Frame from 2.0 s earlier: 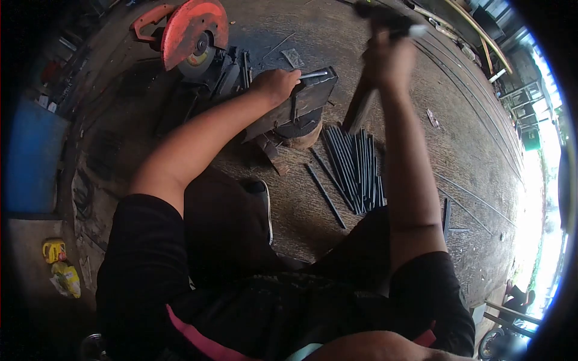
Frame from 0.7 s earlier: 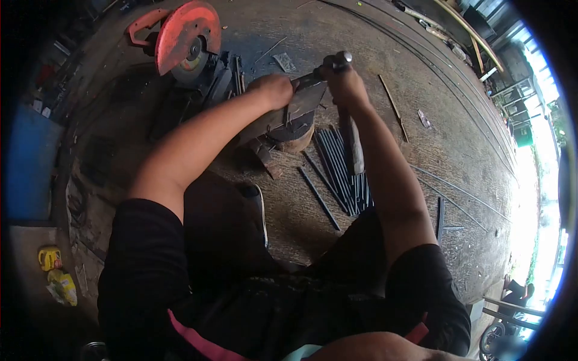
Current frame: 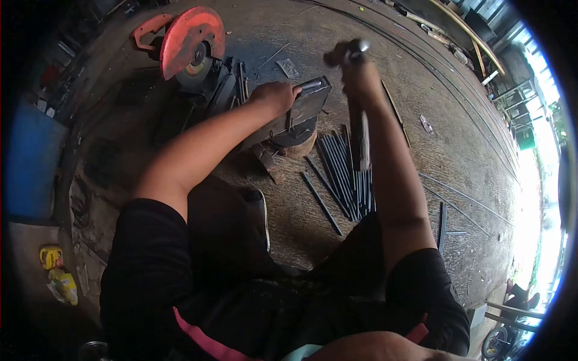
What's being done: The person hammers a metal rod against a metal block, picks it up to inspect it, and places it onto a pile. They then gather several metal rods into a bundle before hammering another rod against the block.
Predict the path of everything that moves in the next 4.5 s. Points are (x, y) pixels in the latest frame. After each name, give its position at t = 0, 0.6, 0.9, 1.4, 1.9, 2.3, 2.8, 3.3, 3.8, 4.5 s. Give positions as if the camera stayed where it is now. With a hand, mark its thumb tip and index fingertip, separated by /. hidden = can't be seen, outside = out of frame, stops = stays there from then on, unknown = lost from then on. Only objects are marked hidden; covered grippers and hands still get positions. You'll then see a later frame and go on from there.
ball-peen hammer with wooden handle: (355, 101) (359, 94) (357, 83) (361, 66) (370, 66) (350, 104) (355, 108) (342, 114) (345, 113) (363, 71)
right hand: (339, 58)/(344, 61) (350, 48)/(353, 51) (355, 39)/(358, 44) (370, 17)/(364, 27) (381, 14)/(377, 24) (342, 54)/(348, 57) (336, 65)/(343, 67) (321, 71)/(332, 72) (327, 68)/(333, 76) (367, 21)/(364, 33)

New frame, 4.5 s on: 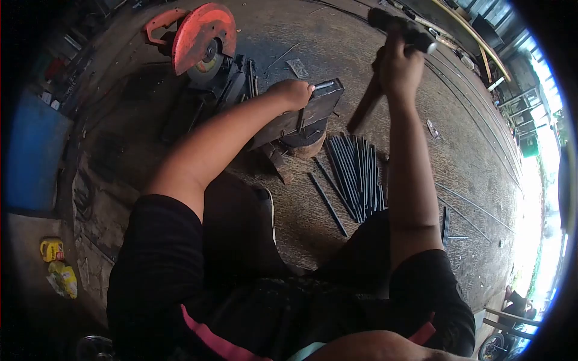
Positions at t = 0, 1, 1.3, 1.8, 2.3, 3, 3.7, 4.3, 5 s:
ball-peen hammer with wooden handle: (379, 77) (396, 79) (367, 120) (359, 121) (362, 107) (358, 118) (356, 121) (361, 112) (361, 123)
right hand: (387, 29)/(381, 39) (408, 23)/(399, 40) (353, 77)/(357, 90) (342, 82)/(352, 82) (350, 61)/(357, 67) (350, 70)/(355, 86) (347, 72)/(351, 87) (349, 63)/(359, 70) (348, 74)/(352, 86)

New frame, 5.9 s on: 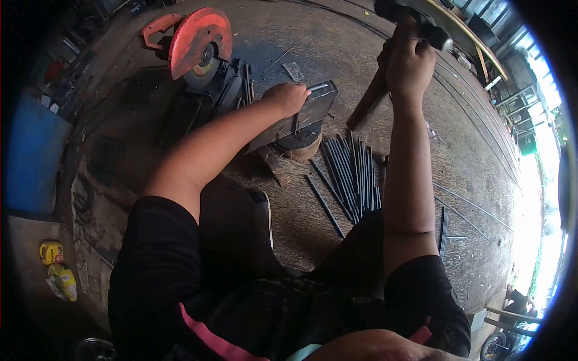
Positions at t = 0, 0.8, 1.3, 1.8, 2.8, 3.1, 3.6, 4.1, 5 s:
ball-peen hammer with wooden handle: (384, 72) (353, 125) (361, 81) (373, 80) (368, 106) (360, 96) (375, 72) (368, 79) (350, 126)
right hand: (403, 23)/(392, 36) (332, 79)/(342, 78) (367, 39)/(367, 47) (380, 26)/(375, 36) (359, 54)/(364, 68) (360, 49)/(364, 52) (392, 28)/(383, 37) (374, 27)/(371, 34) (331, 86)/(339, 89)

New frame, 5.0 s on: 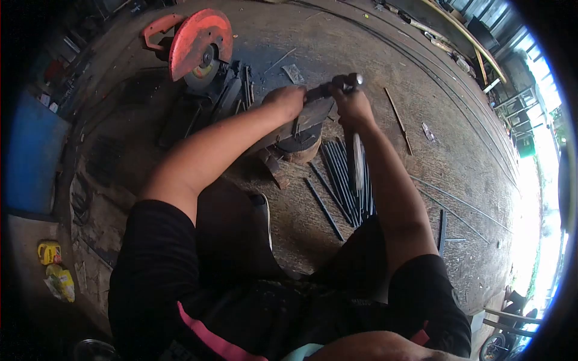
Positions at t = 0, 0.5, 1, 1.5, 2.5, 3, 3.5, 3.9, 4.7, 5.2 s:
ball-peen hammer with wooden handle: (350, 129) (354, 102) (370, 81) (370, 106) (364, 119) (355, 113) (357, 125) (354, 112) (356, 104) (360, 119)
short dark metal rod: (306, 94) (309, 95) (312, 99) (288, 101) (306, 88) (308, 94) (304, 95) (311, 96) stops
left hand: (305, 98)/(299, 95) (307, 96)/(295, 101) (310, 96)/(294, 105) (303, 85)/(287, 82) (311, 93)/(306, 86) (306, 96)/(297, 97) (305, 96)/(294, 98) (310, 97)/(300, 99) (306, 94)/(293, 109) (312, 94)/(305, 91)
right hand: (331, 89)/(339, 92) (351, 58)/(354, 62) (376, 35)/(373, 43) (365, 50)/(367, 58) (347, 70)/(351, 83) (344, 60)/(349, 75) (344, 80)/(348, 88) (347, 62)/(353, 64) (352, 53)/(355, 57) (349, 67)/(354, 80)

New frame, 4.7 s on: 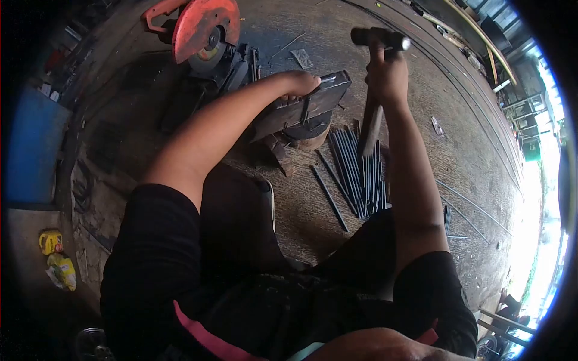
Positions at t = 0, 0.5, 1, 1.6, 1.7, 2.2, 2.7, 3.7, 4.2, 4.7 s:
ball-peen hammer with wooden handle: (374, 95) (378, 111) (370, 122) (368, 118) (373, 106) (374, 107) (369, 124) (343, 204) (367, 245) (367, 245)
short dark metal rod: (322, 80) (326, 78) (324, 79) (327, 78) (328, 80) (326, 81) (321, 79) (392, 149) (414, 161) (407, 176)
left hand: (318, 80)/(303, 95) (325, 80)/(317, 77) (324, 78)/(315, 78) (323, 82)/(316, 81) (325, 81)/(317, 82) (325, 81)/(314, 83) (320, 83)/(310, 83) (435, 116)/(416, 127) (461, 125)/(438, 126) (467, 120)/(454, 120)
right hand: (372, 41)/(374, 45) (366, 56)/(371, 69) (357, 64)/(365, 72) (349, 65)/(358, 68) (360, 52)/(367, 57) (360, 58)/(367, 62) (345, 73)/(355, 78) (338, 208)/(339, 203) (375, 211)/(371, 188) (380, 203)/(377, 185)

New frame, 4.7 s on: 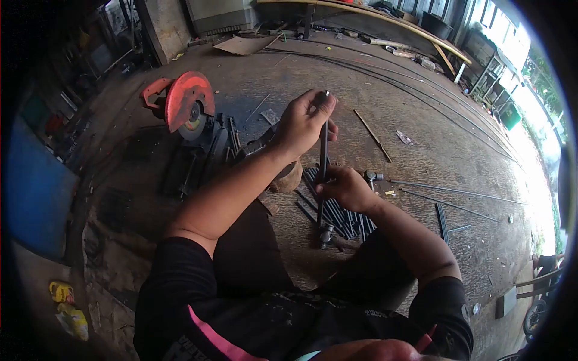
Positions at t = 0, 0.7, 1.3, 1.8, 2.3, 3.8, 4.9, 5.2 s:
ball-peen hammer with wooden handle: (341, 243) (341, 243) (341, 243) (341, 243) (341, 243) (341, 243) (341, 243) (335, 232)
short dark metal rod: (323, 159) (325, 154) (322, 156) (338, 146) (343, 161) (311, 149) (306, 148) (307, 141)
left hand: (332, 99)/(336, 106) (311, 92)/(318, 98) (312, 96)/(318, 96) (302, 152)/(302, 158) (335, 149)/(341, 147) (299, 97)/(304, 109) (320, 120)/(320, 126) (313, 141)/(316, 145)
right hand: (318, 190)/(317, 181) (321, 185)/(318, 174) (323, 180)/(320, 173) (383, 133)/(345, 140) (350, 145)/(341, 157) (321, 190)/(317, 185) (308, 186)/(314, 182) (334, 248)/(340, 243)

